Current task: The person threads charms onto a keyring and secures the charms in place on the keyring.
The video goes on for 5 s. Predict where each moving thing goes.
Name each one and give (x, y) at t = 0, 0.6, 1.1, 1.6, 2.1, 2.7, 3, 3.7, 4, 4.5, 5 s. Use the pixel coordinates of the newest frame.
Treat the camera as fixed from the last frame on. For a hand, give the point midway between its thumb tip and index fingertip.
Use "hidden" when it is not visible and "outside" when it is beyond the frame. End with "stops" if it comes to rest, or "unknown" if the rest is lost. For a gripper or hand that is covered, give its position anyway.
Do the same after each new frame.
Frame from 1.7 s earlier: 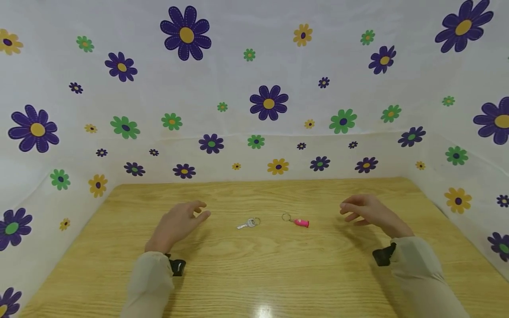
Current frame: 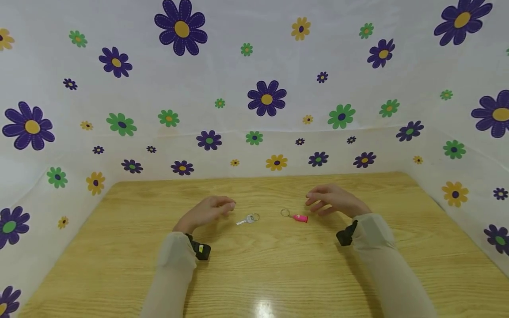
left hand: (237, 202) (243, 201) (248, 204) (249, 204) (252, 206) (255, 213) stops
right hand: (307, 196) (302, 196) (297, 199) (294, 203) (294, 206) (293, 212) (293, 214) (294, 216) (294, 214) (298, 211) (298, 213)

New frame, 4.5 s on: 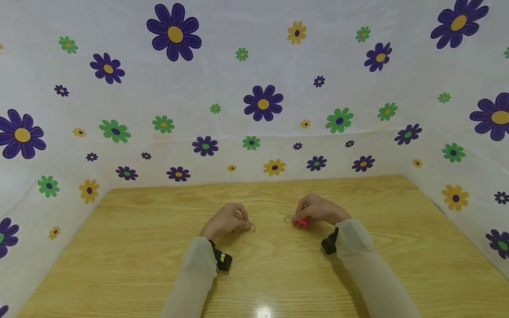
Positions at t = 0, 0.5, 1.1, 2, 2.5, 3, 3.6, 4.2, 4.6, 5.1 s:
silver key with small ring: (246, 226) (247, 227) (250, 222) (251, 220) (251, 223) (254, 223) (260, 223) stops
pink charm with keyring: (301, 222) (306, 223) (306, 219) (306, 223) (303, 226) (299, 226) (294, 228) stops
left hand: (250, 221) (254, 221) (257, 218) (259, 215) (258, 217) (261, 216) (268, 218) stops
right hand: (297, 216) (297, 218) (294, 213) (293, 215) (290, 216) (285, 219) (281, 220) (278, 221) (280, 218) (281, 224)

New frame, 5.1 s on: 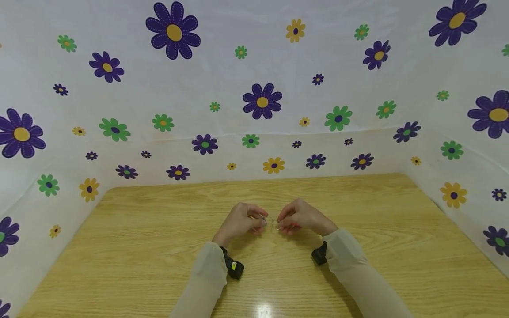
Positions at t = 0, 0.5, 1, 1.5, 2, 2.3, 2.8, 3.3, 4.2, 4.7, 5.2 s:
pink charm with keyring: (293, 226) (291, 223) (289, 224) (288, 222) (286, 221) (286, 220) (286, 225) (282, 220) (279, 222) (289, 222) (294, 218)
right hand: (281, 222) (279, 217) (275, 218) (275, 215) (276, 211) (275, 209) (275, 217) (274, 211) (269, 211) (276, 212) (284, 210)

